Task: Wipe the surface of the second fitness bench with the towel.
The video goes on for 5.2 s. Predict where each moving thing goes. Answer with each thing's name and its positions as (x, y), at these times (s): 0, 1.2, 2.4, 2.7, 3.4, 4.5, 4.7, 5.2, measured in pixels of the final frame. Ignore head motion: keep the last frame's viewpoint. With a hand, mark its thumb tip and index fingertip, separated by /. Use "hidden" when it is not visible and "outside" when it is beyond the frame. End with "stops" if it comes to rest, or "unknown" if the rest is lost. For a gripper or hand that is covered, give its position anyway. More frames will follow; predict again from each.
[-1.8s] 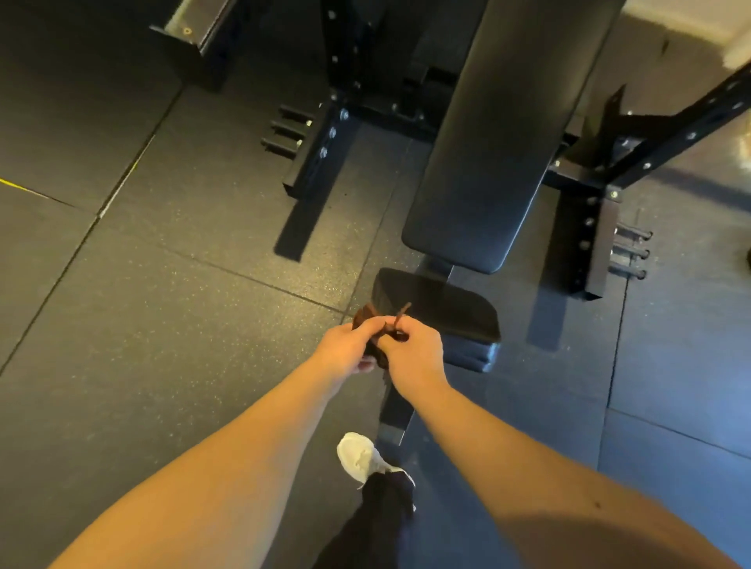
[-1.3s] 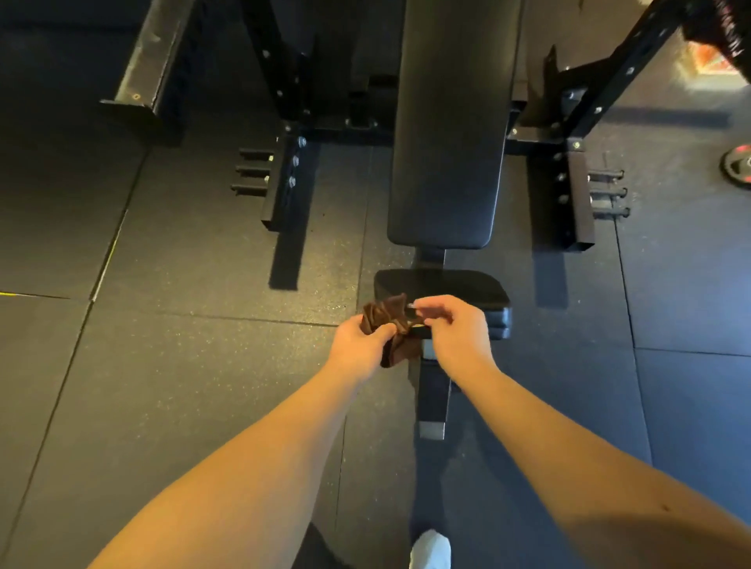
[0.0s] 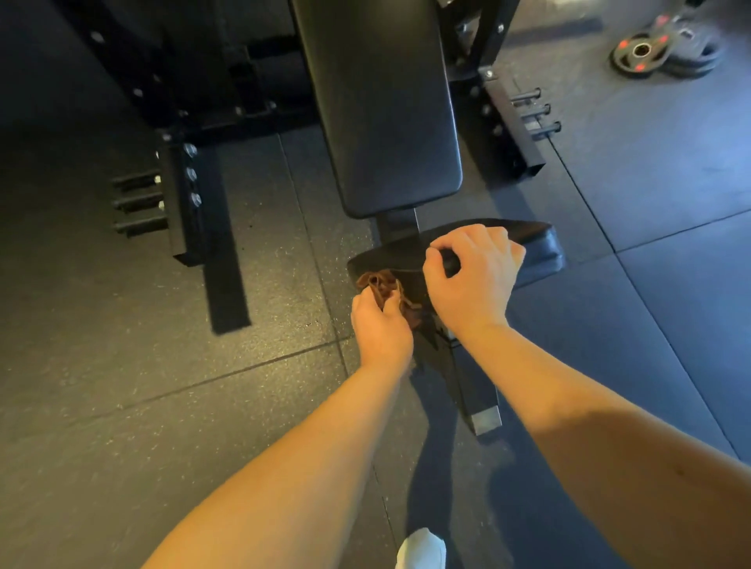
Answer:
dark brown towel: (387, 291) (373, 284) (374, 293) (362, 300) (352, 290) (351, 288) (348, 272) (343, 271)
left hand: (392, 292)/(395, 290) (374, 296)/(372, 282) (377, 310)/(377, 300) (371, 310)/(369, 299) (349, 286)/(351, 279) (344, 280)/(341, 269) (345, 272)/(348, 261) (342, 275)/(339, 262)
right hand: (435, 245)/(432, 249) (433, 294)/(442, 258) (411, 289)/(426, 266) (414, 290)/(427, 267) (382, 311)/(373, 293) (378, 301)/(368, 290) stops

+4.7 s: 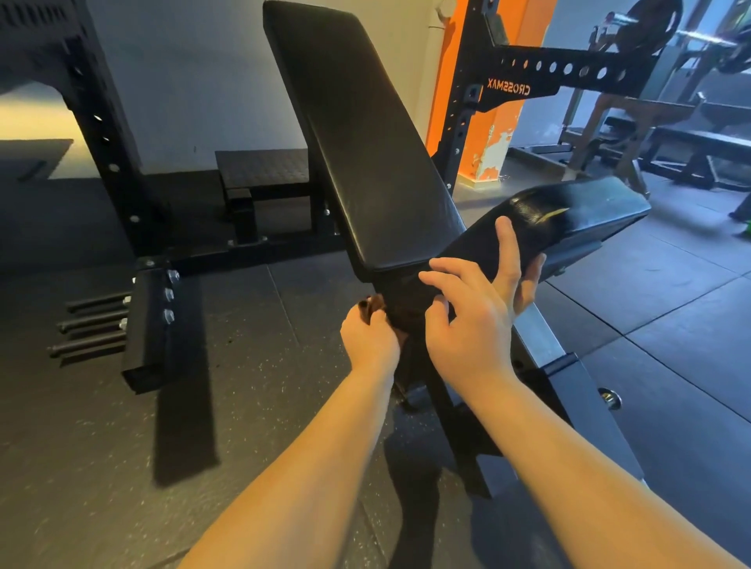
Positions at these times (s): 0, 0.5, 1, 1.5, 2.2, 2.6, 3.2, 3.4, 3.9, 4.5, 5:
dark brown towel: (378, 312) (364, 329) (443, 252) (493, 224) (570, 176) (647, 193) (665, 196) (647, 189) (712, 125) hidden hidden
left hand: (375, 310)/(377, 299) (365, 330)/(357, 322) (452, 257)/(452, 241) (499, 239)/(497, 219) (557, 198)/(565, 174) (610, 192)/(633, 174) (624, 181)/(652, 165) (608, 193)/(626, 177) (706, 99)/(684, 122) unknown
right hand: (444, 283)/(427, 269) (444, 287)/(425, 276) (502, 297)/(486, 270) (600, 279)/(610, 238) (627, 268)/(631, 230) (640, 256)/(650, 215) (660, 267)/(683, 225) (671, 276)/(676, 231) outside unknown

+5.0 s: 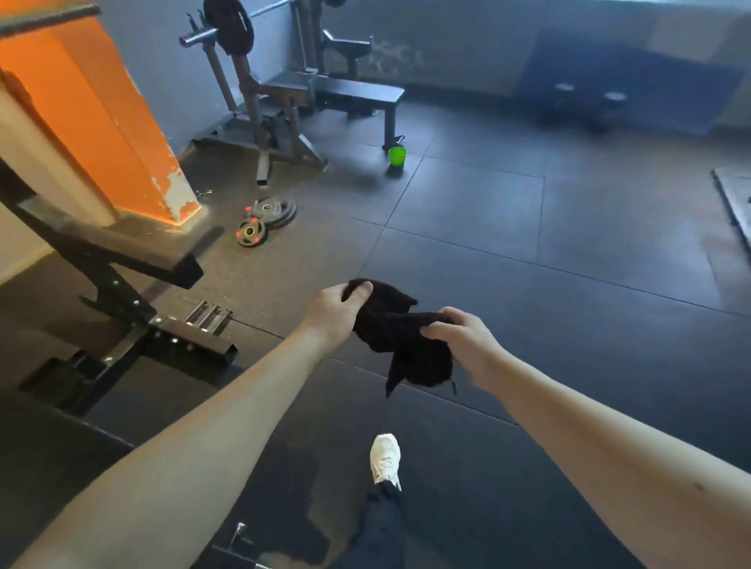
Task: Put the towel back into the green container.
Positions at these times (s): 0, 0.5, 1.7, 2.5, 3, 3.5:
dark brown towel: (400, 336) (432, 184) (445, 61) (441, 32) (424, 47) (412, 108)
left hand: (371, 282)/(375, 299) (412, 170)/(408, 172) (425, 56)/(424, 57) (428, 34)/(433, 34) (421, 42)/(420, 49) (410, 111)/(411, 108)
right hand: (420, 334)/(430, 335) (454, 163)/(449, 163) (463, 48)/(464, 50) (442, 25)/(444, 23) (430, 44)/(427, 45) (414, 108)/(413, 106)

